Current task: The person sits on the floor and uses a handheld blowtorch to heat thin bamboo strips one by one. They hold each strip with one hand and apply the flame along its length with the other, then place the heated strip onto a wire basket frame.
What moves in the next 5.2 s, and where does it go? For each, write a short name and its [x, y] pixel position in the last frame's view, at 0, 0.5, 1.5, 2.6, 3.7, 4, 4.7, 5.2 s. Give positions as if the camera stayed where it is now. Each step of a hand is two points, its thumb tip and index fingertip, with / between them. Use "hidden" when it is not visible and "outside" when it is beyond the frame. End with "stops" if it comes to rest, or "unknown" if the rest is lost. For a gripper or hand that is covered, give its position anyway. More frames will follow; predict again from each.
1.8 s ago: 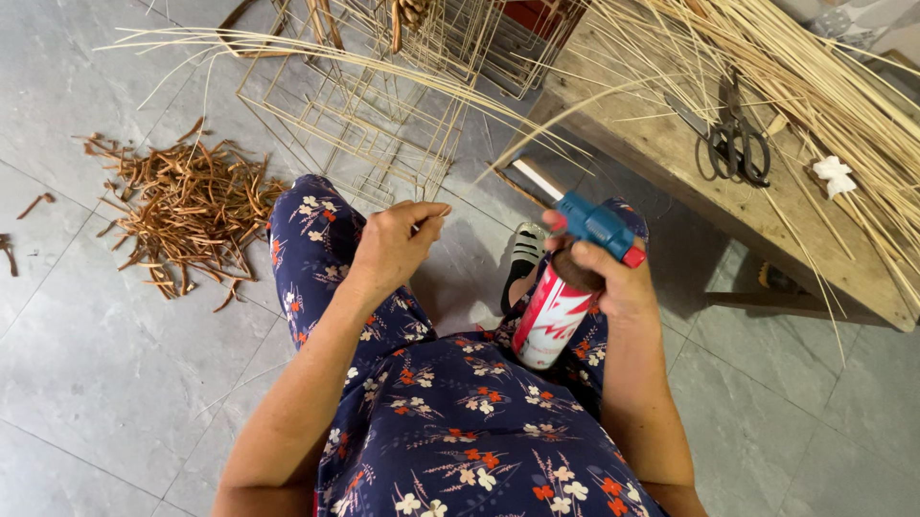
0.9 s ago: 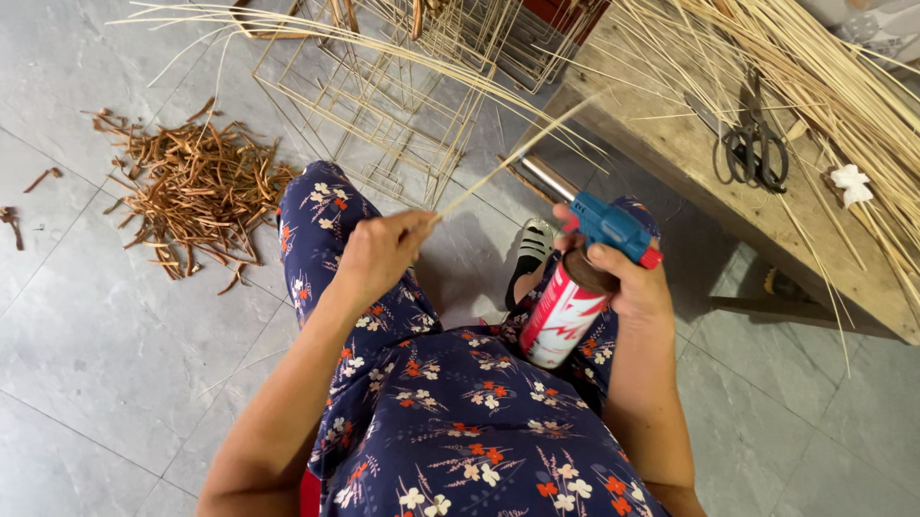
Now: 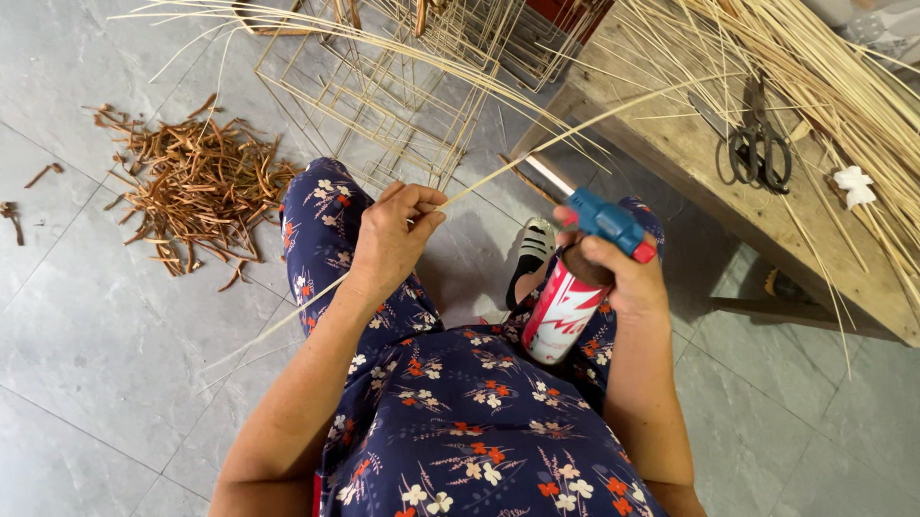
blue blowtorch with red and white gas canister: [581, 273] [562, 291] [575, 280] [559, 287] [578, 257] [562, 274] [535, 280] [534, 274]
thin bamboo strip: [467, 190] [463, 186] [460, 184] [448, 185] [433, 189] [424, 176] [412, 184] [415, 187]
left hand: [441, 216]/[439, 200] [443, 209]/[439, 206] [439, 215]/[440, 176] [389, 234]/[386, 223] [393, 226]/[394, 211] [379, 226]/[391, 195] [386, 224]/[393, 198] [389, 223]/[397, 196]
right hand: [587, 247]/[580, 209] [560, 272]/[545, 230] [582, 259]/[569, 218] [556, 283]/[539, 233] [581, 233]/[576, 191] [562, 262]/[548, 211] [531, 274]/[512, 227] [531, 267]/[515, 223]

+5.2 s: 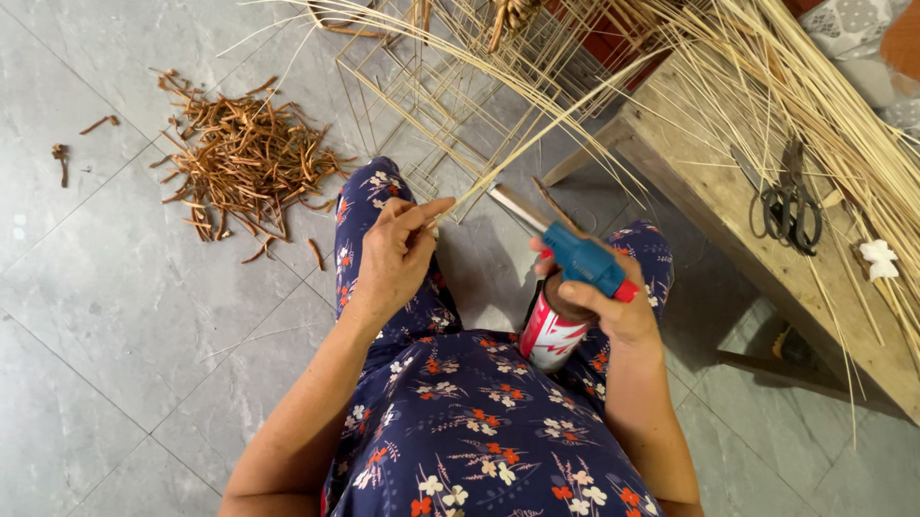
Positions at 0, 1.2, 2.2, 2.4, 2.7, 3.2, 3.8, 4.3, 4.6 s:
blue blowtorch with red and white gas canister: [568, 297] [554, 295] [566, 296] [580, 269] [592, 254] [596, 250] [592, 256] [584, 274] [601, 244]
thin bamboo strip: [466, 195] [449, 204] [465, 205] [471, 200] stops
left hand: [434, 225]/[446, 201] [429, 224]/[434, 202] [419, 256]/[423, 247] [416, 261]/[421, 252] [414, 265]/[418, 254] [411, 272]/[414, 259] stops
right hand: [567, 291]/[556, 246] [554, 291]/[537, 242] [562, 288]/[547, 240] [583, 255]/[573, 212] [596, 234]/[590, 192] [597, 230]/[592, 186] [596, 235]/[590, 192] [587, 262]/[573, 215] [608, 224]/[603, 184]

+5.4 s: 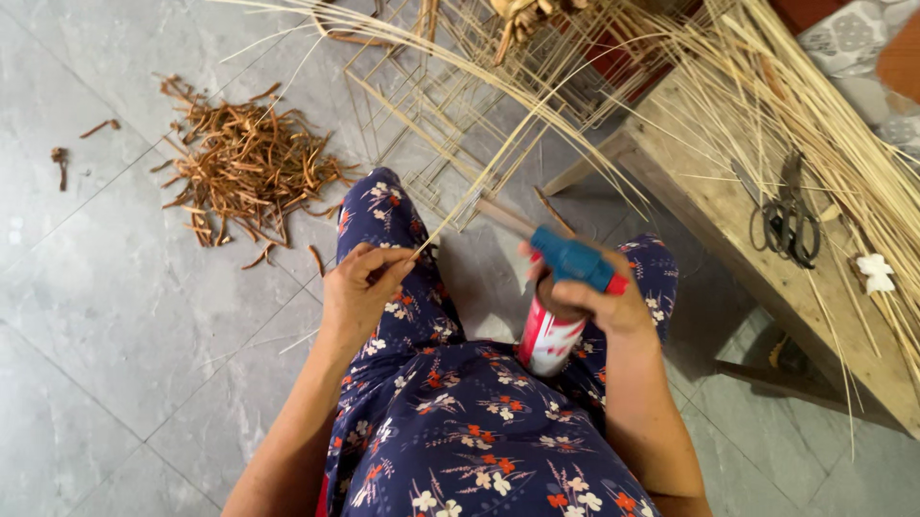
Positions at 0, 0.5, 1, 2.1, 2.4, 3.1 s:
blue blowtorch with red and white gas canister: [561, 297] [548, 286] [566, 260] [583, 229] [568, 259] [536, 289]
thin bamboo strip: [461, 205] [449, 210] [447, 202] [462, 204] [451, 200] [437, 198]
right hand: [561, 292]/[543, 243] [545, 278]/[532, 233] [569, 242]/[563, 202] [590, 200]/[587, 166] [569, 238]/[561, 197] [535, 279]/[518, 235]

